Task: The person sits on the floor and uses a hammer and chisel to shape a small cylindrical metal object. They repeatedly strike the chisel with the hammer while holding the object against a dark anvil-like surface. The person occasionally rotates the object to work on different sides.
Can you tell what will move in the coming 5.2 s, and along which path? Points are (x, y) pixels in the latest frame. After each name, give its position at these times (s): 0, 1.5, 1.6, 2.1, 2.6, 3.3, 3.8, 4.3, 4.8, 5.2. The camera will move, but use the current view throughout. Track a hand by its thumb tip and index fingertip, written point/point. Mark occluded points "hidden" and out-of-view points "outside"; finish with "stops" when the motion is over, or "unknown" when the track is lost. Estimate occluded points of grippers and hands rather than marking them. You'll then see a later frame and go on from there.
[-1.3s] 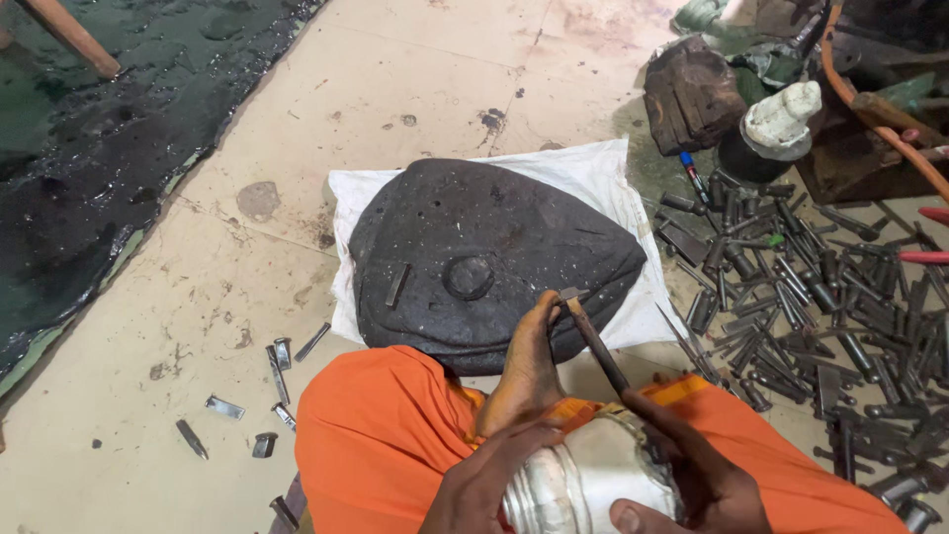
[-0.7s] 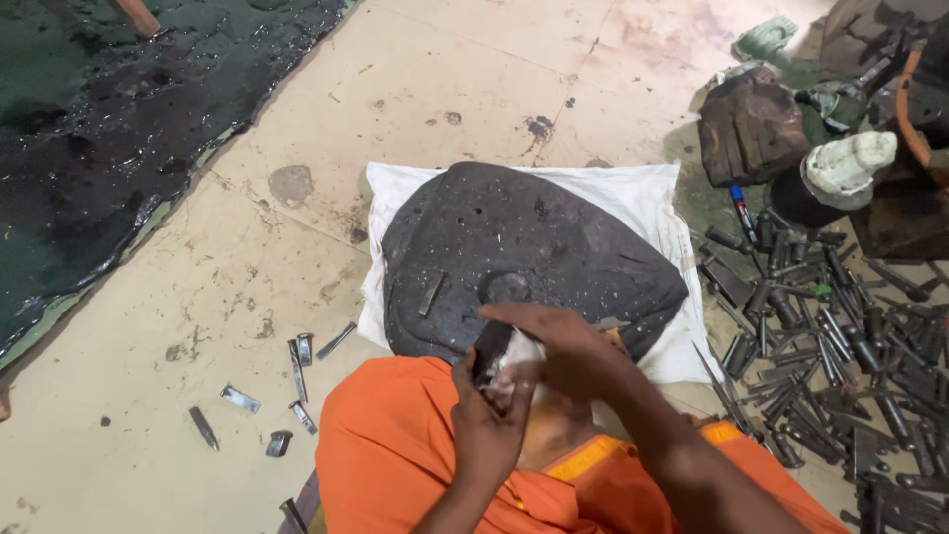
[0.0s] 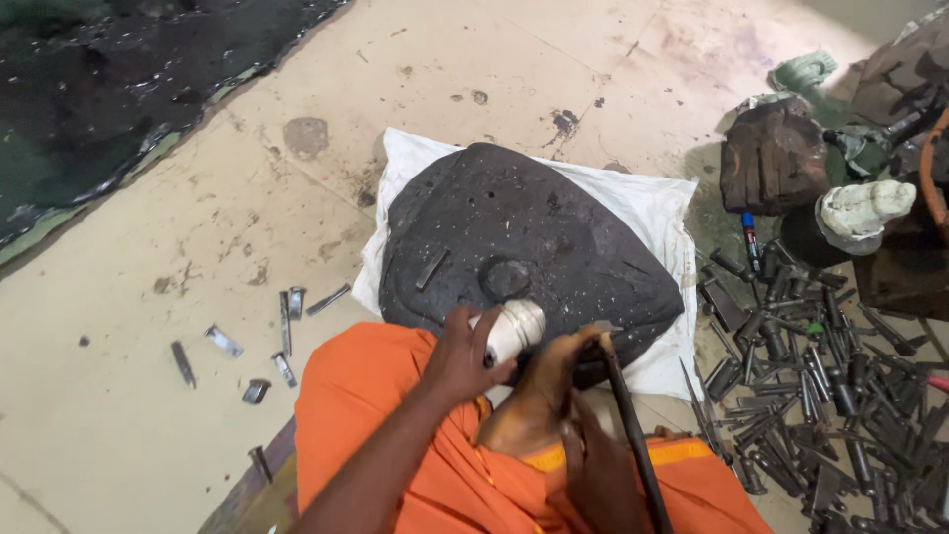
silver cylindrical metal piece: (509, 332) (515, 309) (516, 308) stops
wooden-handled hammer: (629, 418) (629, 418) (629, 418) (629, 418) (629, 418) (616, 411) (631, 361) (620, 267) (623, 231) (597, 246)
short steel chisel: (432, 268) (432, 268) (432, 268) (432, 268) (441, 255) (522, 243) (523, 255) stops
left hand: (512, 369)/(501, 307) (498, 334)/(504, 250) (497, 334)/(513, 248) (426, 251)/(419, 222) (447, 259)/(437, 244) (528, 257)/(532, 245) (531, 265)/(525, 247) (533, 269)/(521, 249) (536, 274)/(514, 236) (538, 272)/(530, 269)
right hand: (566, 425)/(576, 392) (534, 435)/(542, 415) (536, 435)/(541, 416) (546, 440)/(549, 415) (572, 448)/(577, 424) (620, 426)/(607, 412) (626, 400)/(624, 382) (633, 309)/(641, 261) (680, 288)/(662, 255) (628, 295)/(622, 239)

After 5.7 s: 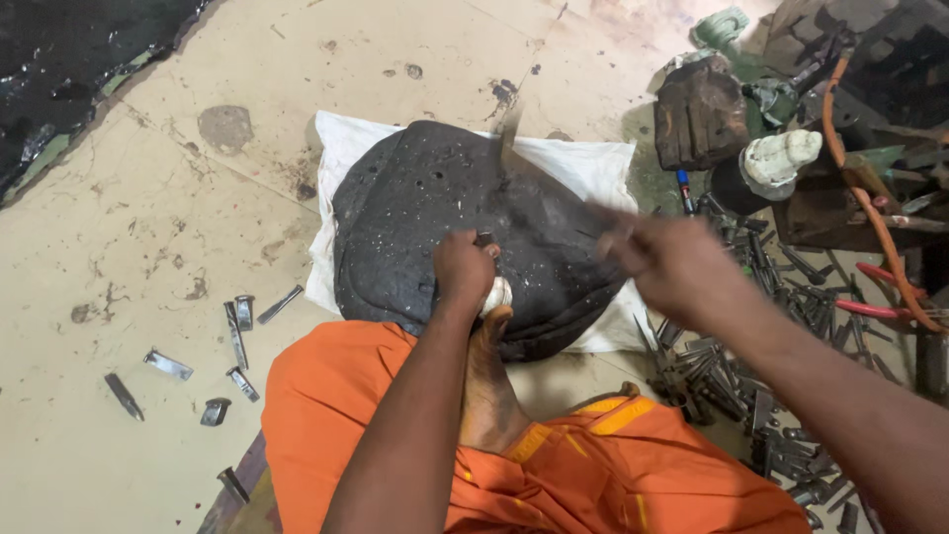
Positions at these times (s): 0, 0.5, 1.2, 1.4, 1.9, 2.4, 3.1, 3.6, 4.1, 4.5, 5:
silver cylindrical metal piece: (497, 294) (497, 294) (497, 294) (497, 294) (497, 294) (497, 294) (497, 294) (497, 294) (471, 283) (479, 294) (485, 293)
wooden-handled hammer: (560, 196) (561, 219) (557, 275) (581, 234) (572, 268) (558, 315) (582, 320) (575, 345) (667, 405) (645, 396) (656, 385)
short steel chisel: (483, 243) (483, 249) (483, 255) (484, 257) (484, 266) (484, 275) (484, 290) (481, 305) (437, 255) (442, 236) (437, 230)
left hand: (495, 247)/(485, 243) (491, 252)/(483, 251) (486, 261)/(489, 256) (484, 265)/(489, 260) (483, 274)/(494, 267) (477, 279)/(494, 275) (483, 284)/(496, 277) (484, 298)/(493, 282) (442, 255)/(449, 246) (452, 241)/(441, 236) (451, 230)/(450, 229)
right hand: (606, 253)/(600, 216) (609, 265)/(605, 212) (602, 326)/(596, 301) (613, 328)/(609, 293) (612, 364)/(612, 321) (618, 396)/(607, 363) (630, 403)/(624, 359) (627, 414)/(622, 373) (663, 452)/(680, 431) (645, 447)/(663, 422) (652, 441)/(670, 416)

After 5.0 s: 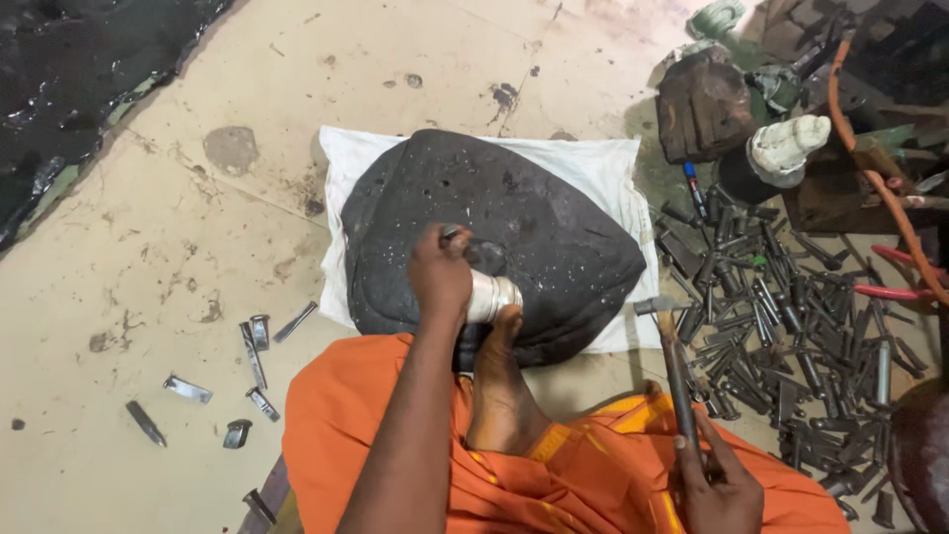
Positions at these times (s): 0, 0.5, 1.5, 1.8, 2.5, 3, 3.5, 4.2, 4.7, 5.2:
wooden-handled hammer: (678, 381) (628, 282) (575, 211) (567, 198) (586, 211) (587, 208) (608, 237) (631, 281) (588, 307) (579, 322)
short steel chisel: (448, 237) (494, 242) (482, 240) (483, 243) (492, 251) (493, 250) (496, 257) (498, 269) (499, 282) (496, 291)
left hand: (461, 236)/(460, 235) (503, 246)/(488, 233) (497, 244)/(474, 220) (496, 247)/(452, 211) (501, 256)/(459, 208) (499, 261)/(465, 208) (498, 265)/(474, 214) (520, 294)/(484, 227) (512, 292)/(488, 234) (494, 290)/(476, 239)
right hand: (678, 439)/(694, 411) (649, 353)/(660, 312) (611, 265)/(609, 221) (608, 233)/(606, 202) (641, 266)/(633, 228) (659, 288)/(652, 251) (654, 332)/(652, 291) (655, 375)/(650, 338) (648, 393)/(639, 356) (651, 401)/(641, 361)

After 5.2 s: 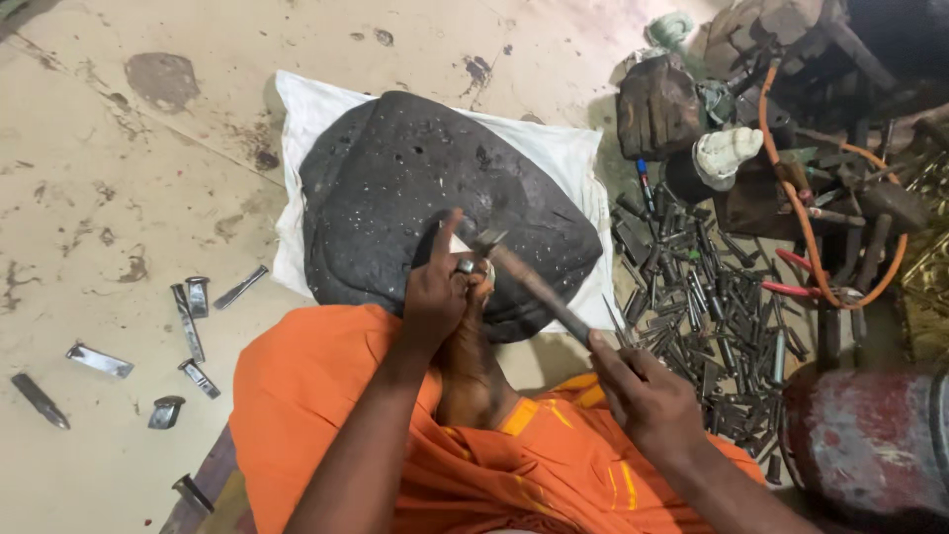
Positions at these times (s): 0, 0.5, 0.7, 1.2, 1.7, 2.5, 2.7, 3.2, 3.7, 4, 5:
wooden-handled hammer: (550, 300) (642, 262) (582, 250) (590, 182) (661, 109) (544, 272) (598, 207) (542, 264) (513, 305) (579, 349) (557, 376)
short steel chisel: (466, 267) (459, 216) (462, 220) (452, 227) (457, 226) (453, 229) (452, 236) (450, 247) (442, 257) (330, 238) (405, 215)
left hand: (462, 266)/(448, 212) (472, 227)/(458, 191) (474, 232)/(463, 193) (465, 235)/(446, 182) (463, 232)/(450, 179) (452, 247)/(453, 190) (452, 247)/(454, 194) (444, 255)/(451, 203) (442, 267)/(445, 220) (350, 232)/(354, 229) (414, 212)/(398, 214)
right hand: (613, 376)/(608, 338) (626, 324)/(654, 269) (600, 310)/(613, 255) (609, 256)/(611, 211) (628, 218)/(637, 200) (579, 331)/(567, 291) (603, 314)/(610, 284) (580, 349)/(576, 305) (572, 389)/(564, 335) (587, 404)/(594, 371) (563, 418)/(565, 393)

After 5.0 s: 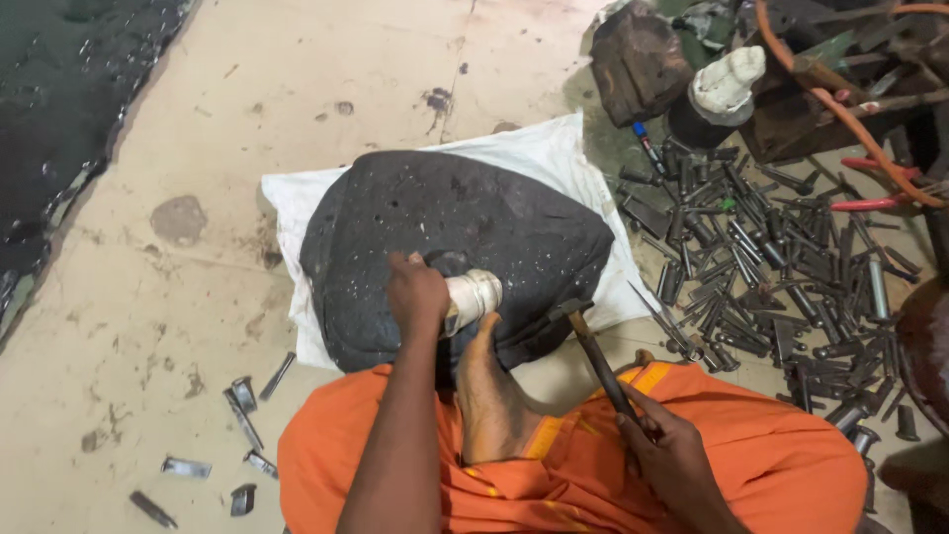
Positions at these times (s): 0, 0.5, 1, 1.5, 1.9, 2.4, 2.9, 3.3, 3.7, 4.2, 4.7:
wooden-handled hammer: (605, 375) (609, 366) (631, 369) (597, 249) (518, 221) (512, 239) (571, 192) (618, 225) (569, 305) (615, 329) (599, 334)
short steel chisel: (414, 260) (398, 257) (460, 250) (487, 249) (489, 244) (492, 249) (500, 255) (495, 259) (491, 263) (476, 240) (439, 217)
left hand: (419, 255)/(408, 259) (402, 248)/(401, 248) (476, 264)/(485, 252) (495, 265)/(498, 257) (500, 264)/(506, 255) (501, 267)/(506, 262) (516, 273)/(516, 264) (502, 275)/(509, 265) (495, 281)/(499, 273) (484, 257)/(475, 254) (454, 222)/(440, 234)
right hand: (619, 418)/(619, 390) (631, 418)/(630, 388) (649, 416)/(652, 390) (637, 315)/(641, 256) (573, 275)/(555, 211) (573, 281)/(546, 223) (618, 297)/(602, 234) (642, 330)/(641, 274) (615, 359)/(612, 302) (618, 380)/(635, 334) (604, 387)/(612, 346)

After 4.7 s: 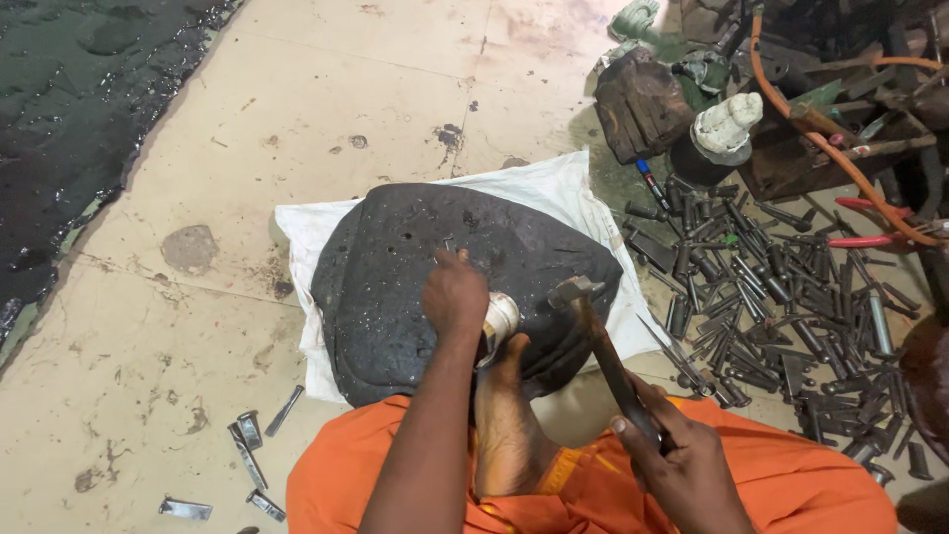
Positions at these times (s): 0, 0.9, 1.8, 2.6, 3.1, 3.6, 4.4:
wooden-handled hammer: (612, 369) (627, 399) (565, 301) (558, 296) (613, 305) (572, 316) (639, 365)
short steel chisel: (449, 249) (435, 264) (489, 283) (486, 283) (480, 286) (478, 292) (486, 299)
left hand: (464, 254)/(450, 266) (438, 265)/(425, 267) (502, 297)/(502, 279) (488, 286)/(496, 275) (478, 292)/(487, 284) (466, 302)/(485, 286) (474, 307)/(490, 292)
right hand: (619, 424)/(625, 381) (641, 454)/(649, 410) (606, 354)/(596, 292) (601, 358)/(589, 298) (607, 364)/(611, 314) (601, 382)/(604, 332) (614, 394)/(617, 365)

